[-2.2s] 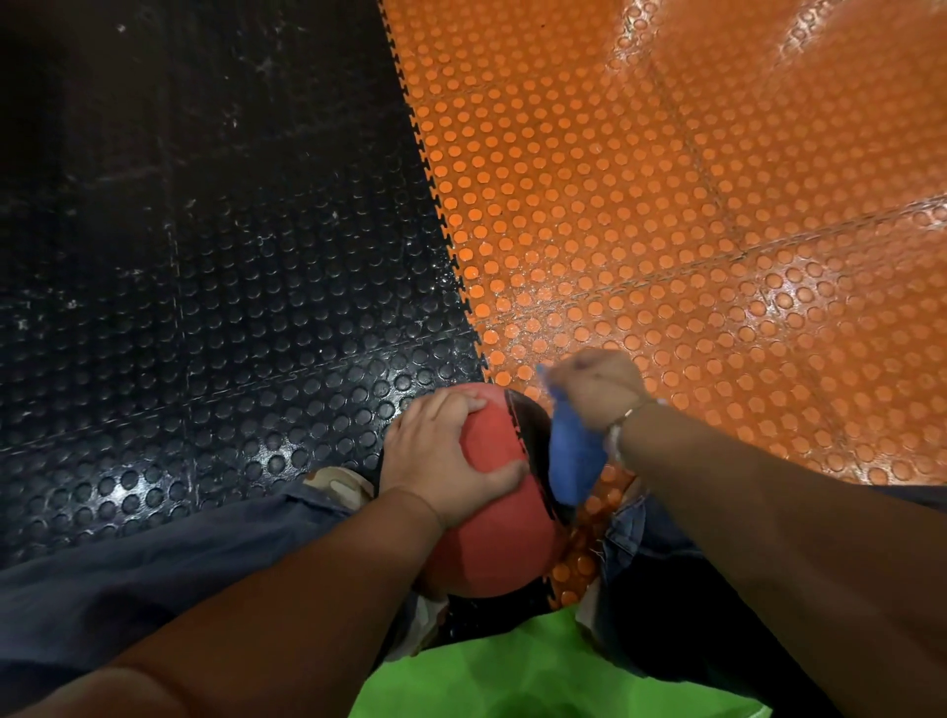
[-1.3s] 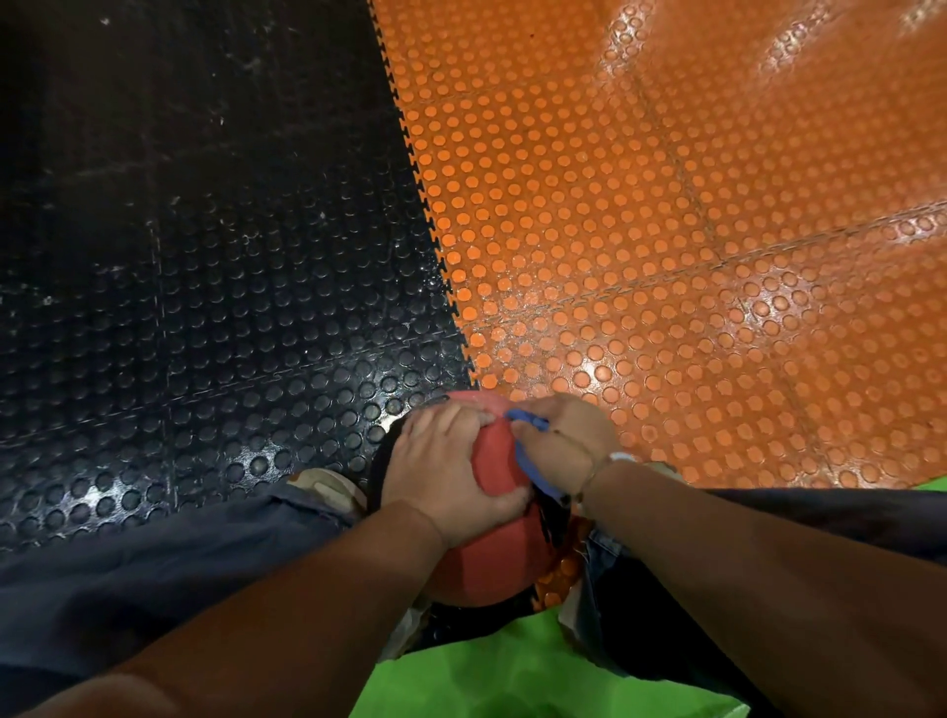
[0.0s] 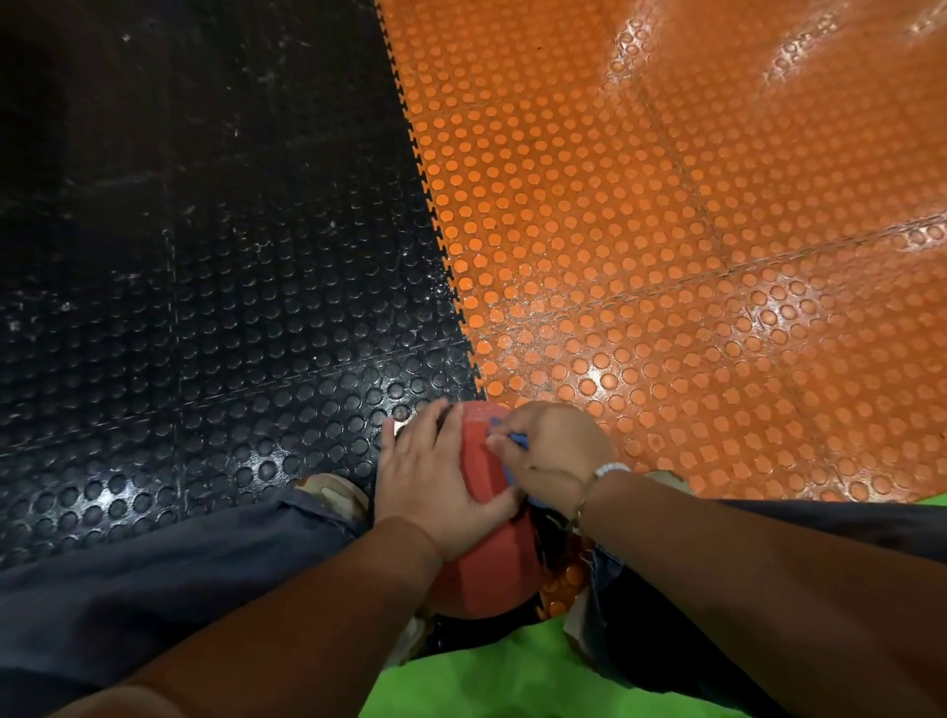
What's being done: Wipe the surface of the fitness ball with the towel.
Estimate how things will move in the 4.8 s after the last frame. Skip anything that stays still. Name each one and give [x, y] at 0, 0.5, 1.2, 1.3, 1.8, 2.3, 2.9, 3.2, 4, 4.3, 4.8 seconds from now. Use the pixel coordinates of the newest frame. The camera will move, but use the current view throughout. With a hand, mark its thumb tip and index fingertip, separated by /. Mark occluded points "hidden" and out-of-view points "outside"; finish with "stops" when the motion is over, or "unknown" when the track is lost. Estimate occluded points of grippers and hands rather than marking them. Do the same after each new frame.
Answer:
blue towel: [516, 449] [537, 460] [556, 458] [567, 465] [559, 462] [548, 461] [547, 446] [540, 460] [536, 467] [528, 462] [539, 427]
left hand: [522, 483]/[462, 393] [548, 515]/[484, 404] [546, 524]/[496, 406] [556, 536]/[505, 414] [537, 486]/[455, 405] [537, 486]/[463, 397] [547, 488]/[476, 397] [549, 489]/[478, 396] [548, 499]/[439, 404] [543, 500]/[447, 401] [547, 511]/[452, 400]
right hand: [488, 432]/[487, 439] [524, 420]/[515, 418] [532, 417]/[525, 426] [546, 422]/[536, 430] [535, 428]/[526, 425] [512, 422]/[506, 429] [513, 410]/[510, 415] [505, 424]/[500, 427] [506, 423]/[501, 429] [497, 420]/[493, 426] [528, 410]/[520, 420]

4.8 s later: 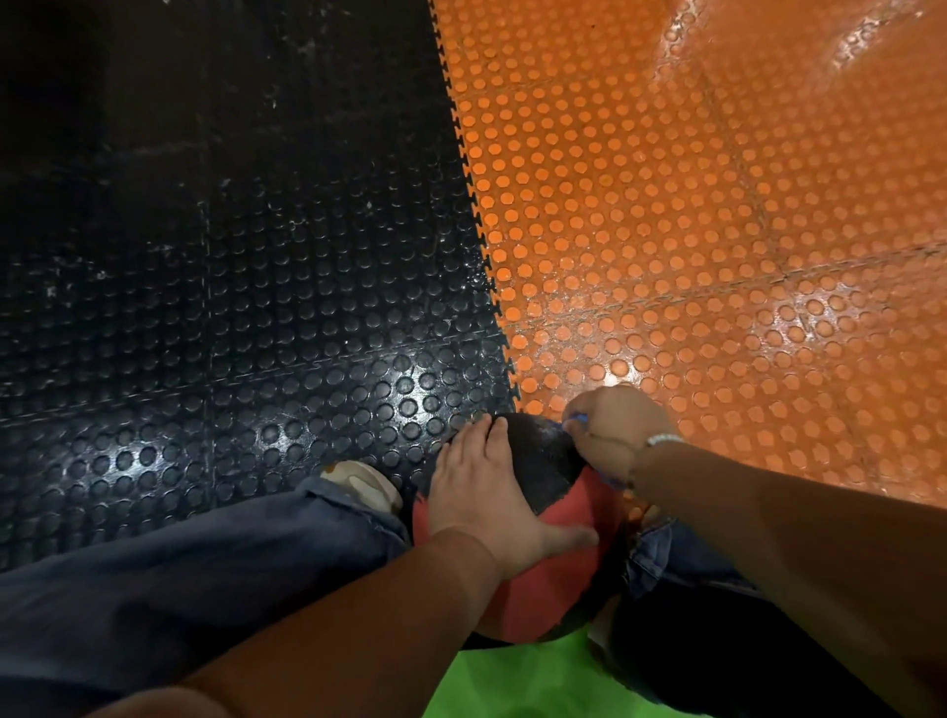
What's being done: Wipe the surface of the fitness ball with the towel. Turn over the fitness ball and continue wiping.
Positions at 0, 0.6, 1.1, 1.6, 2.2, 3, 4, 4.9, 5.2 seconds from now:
red and black fitness ball: [518, 529] [521, 524] [511, 518] [501, 506] [497, 499] [497, 485] [523, 443] [532, 409] [521, 418]
blue towel: [582, 432] [586, 453] [595, 486] [588, 457] [579, 469] [577, 454] [652, 459] [674, 449] [608, 441]
left hand: [593, 523]/[495, 399] [597, 518]/[502, 397] [578, 497]/[487, 391] [545, 459]/[464, 395] [523, 420]/[485, 363] [520, 429]/[519, 384] [452, 378]/[489, 423] [572, 453]/[546, 331] [565, 448]/[514, 326]
right hand: [572, 414]/[562, 423] [551, 410]/[546, 417] [568, 442]/[560, 441] [571, 411]/[563, 418] [555, 421]/[546, 420] [557, 407]/[549, 412] [605, 400]/[579, 417] [649, 381]/[658, 392] [591, 382]/[589, 395]

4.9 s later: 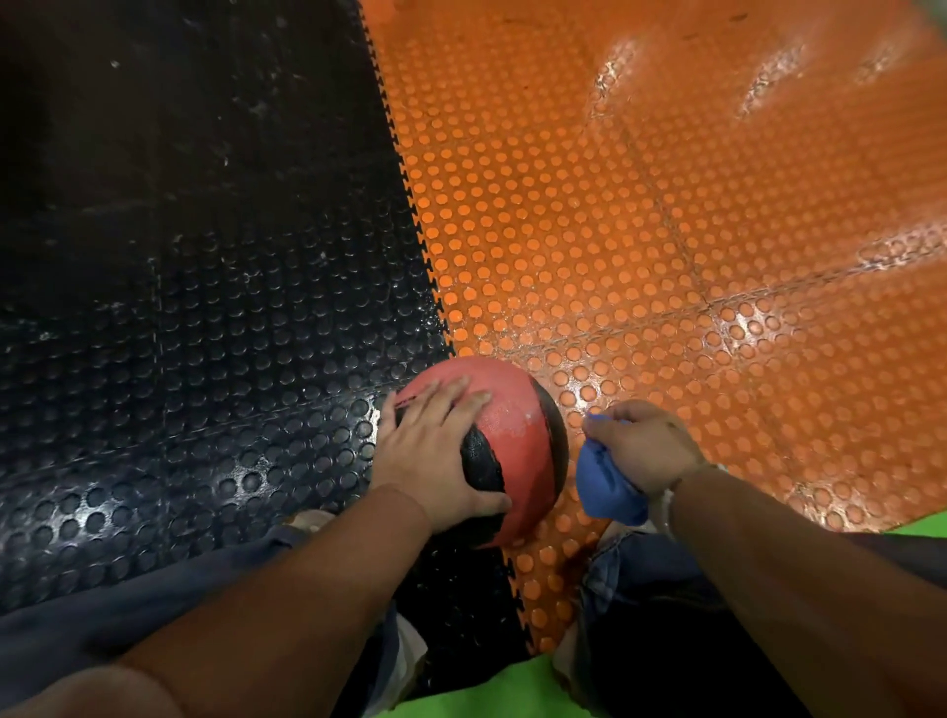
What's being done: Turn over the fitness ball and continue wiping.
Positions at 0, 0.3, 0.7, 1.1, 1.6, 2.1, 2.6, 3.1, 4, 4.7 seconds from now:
red and black fitness ball: [476, 452] [466, 462] [463, 459] [465, 460] [466, 465] [467, 468] [471, 471] [473, 471] [467, 474] [470, 482]
blue towel: [607, 480] [547, 478] [501, 441] [539, 440] [519, 438] [519, 456] [546, 459] [523, 468] [539, 447] [552, 451]
left hand: [516, 491]/[486, 377] [508, 487]/[456, 375] [508, 497]/[453, 383] [513, 503]/[457, 385] [521, 502]/[468, 385] [516, 512]/[469, 393] [514, 491]/[458, 374] [523, 496]/[484, 375] [505, 508]/[436, 381] [511, 525]/[459, 386]
right hand: [581, 418]/[590, 427] [528, 423]/[528, 435] [481, 426]/[471, 423] [516, 398]/[508, 395] [506, 410]/[511, 419] [499, 421]/[500, 420] [516, 409]/[518, 415] [501, 416]/[503, 418] [530, 402]/[535, 411] [529, 411]/[526, 413]

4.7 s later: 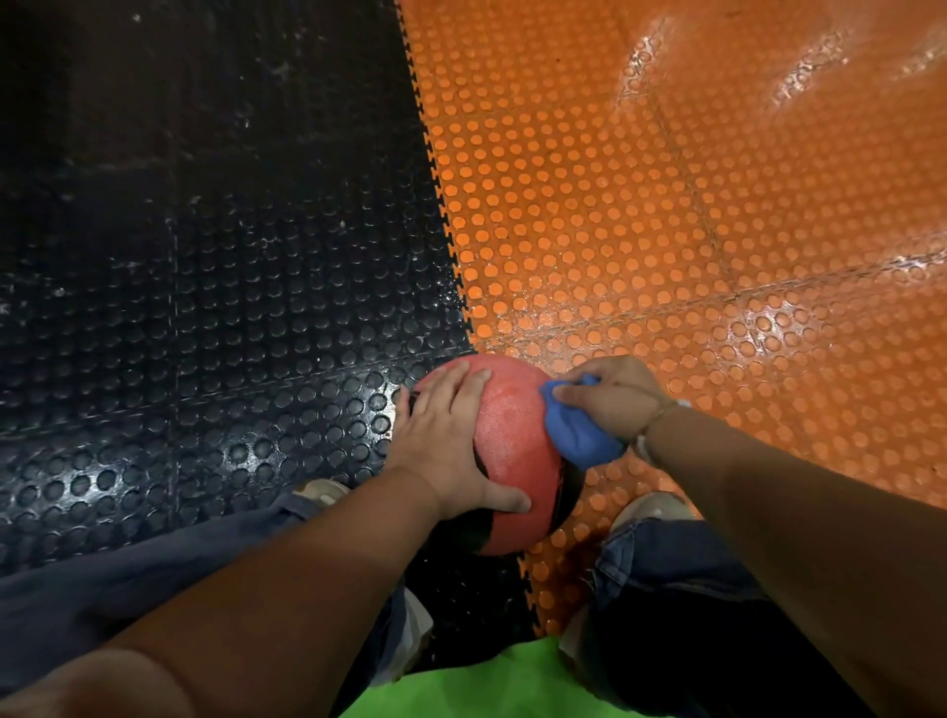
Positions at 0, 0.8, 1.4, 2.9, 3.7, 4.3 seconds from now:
blue towel: [577, 428] [566, 407] [561, 444] [548, 428] [540, 422] [536, 467]
right hand: [555, 386]/[551, 388] [545, 368]/[544, 371] [531, 399]/[528, 402] [545, 393]/[539, 399] [514, 399]/[512, 390] [507, 410]/[503, 400]

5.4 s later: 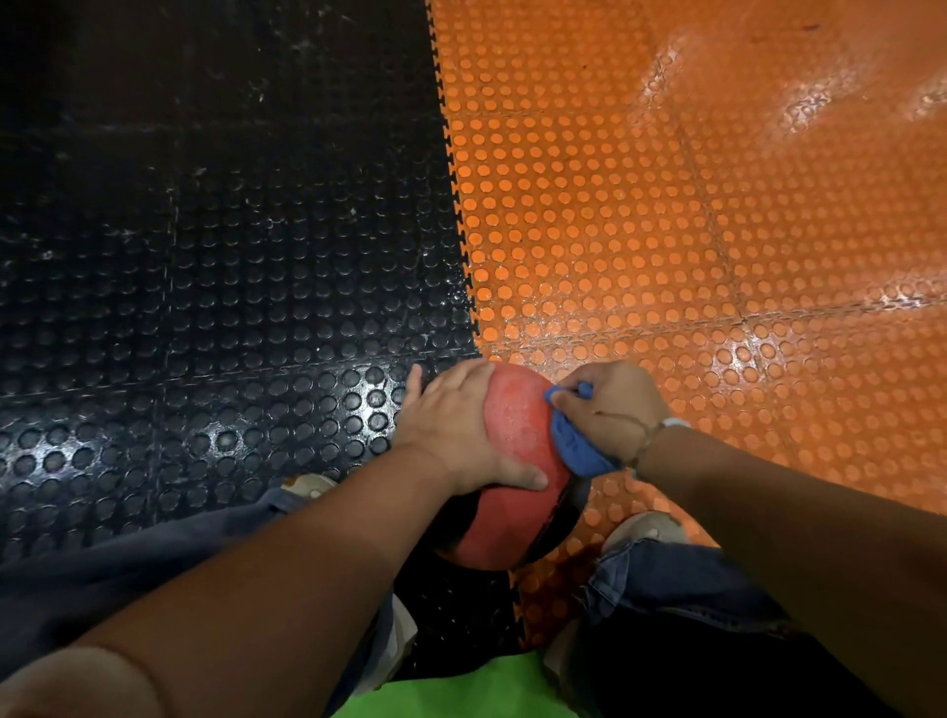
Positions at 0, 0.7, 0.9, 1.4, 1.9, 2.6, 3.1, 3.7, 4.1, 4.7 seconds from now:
red and black fitness ball: [494, 465] [509, 473] [506, 473] [508, 473] [503, 472] [506, 458] stops
blue towel: [579, 440] [589, 432] [569, 449] [583, 417] [578, 452] [563, 452] [560, 453] [604, 437] [576, 446] [581, 427]
left hand: [552, 477]/[498, 350] [578, 496]/[526, 362] [570, 499]/[525, 366] [574, 500]/[529, 366] [566, 494]/[521, 363] [554, 464]/[510, 341] [555, 458]/[522, 339] [566, 467]/[526, 346] [565, 456]/[520, 341] [558, 467]/[518, 346]
right hand: [550, 387]/[551, 393] [562, 378]/[565, 382] [536, 393]/[536, 396] [554, 372]/[554, 377] [542, 404]/[545, 406] [526, 399]/[528, 404] [539, 396]/[536, 395] [589, 383]/[593, 390] [564, 384]/[563, 387] [560, 369]/[562, 374]

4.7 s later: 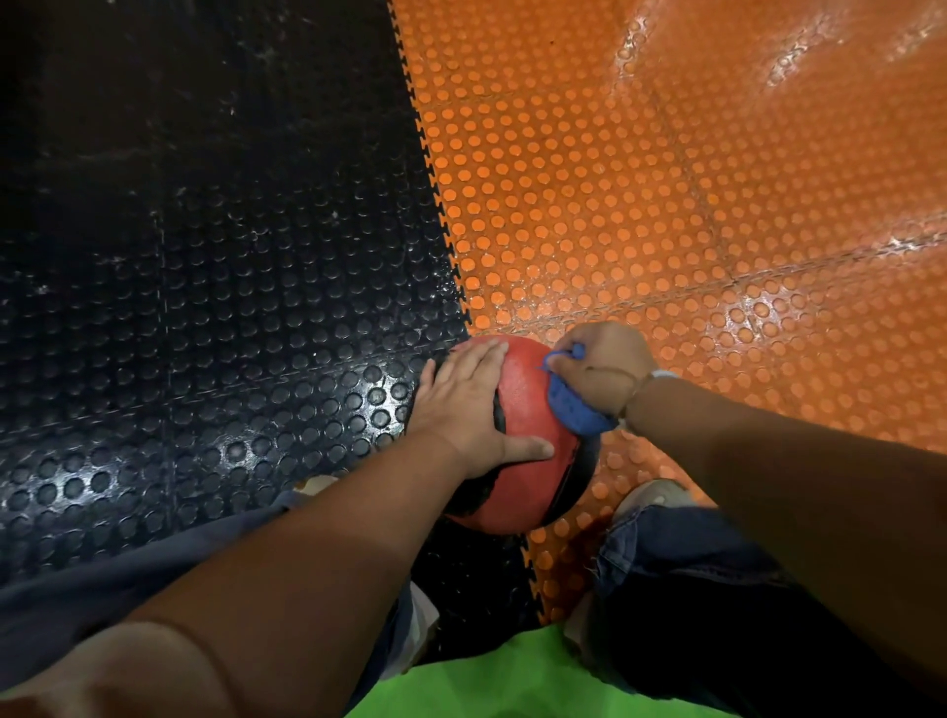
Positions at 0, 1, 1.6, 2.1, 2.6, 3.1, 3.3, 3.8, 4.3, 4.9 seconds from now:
red and black fitness ball: [505, 435] [514, 448] [520, 451] [517, 452] [519, 451] [515, 450] [523, 451] [518, 453] [520, 447] [521, 437]
blue towel: [574, 403] [599, 405] [581, 402] [543, 419] [574, 404] [537, 426] [561, 405] [564, 445] [580, 427] [565, 428]
left hand: [554, 444]/[505, 330] [563, 482]/[527, 352] [568, 454]/[504, 346] [566, 455]/[507, 346] [571, 461]/[520, 341] [566, 460]/[511, 343] [574, 463]/[520, 343] [565, 465]/[515, 348] [564, 480]/[531, 349] [565, 453]/[520, 333]
right hand: [548, 348]/[551, 354] [566, 361]/[576, 367] [550, 359]/[554, 361] [516, 389]/[506, 389] [539, 362]/[544, 361] [516, 384]/[512, 383] [526, 360]/[534, 364] [534, 404]/[532, 399] [552, 388]/[550, 380] [544, 380]/[539, 384]

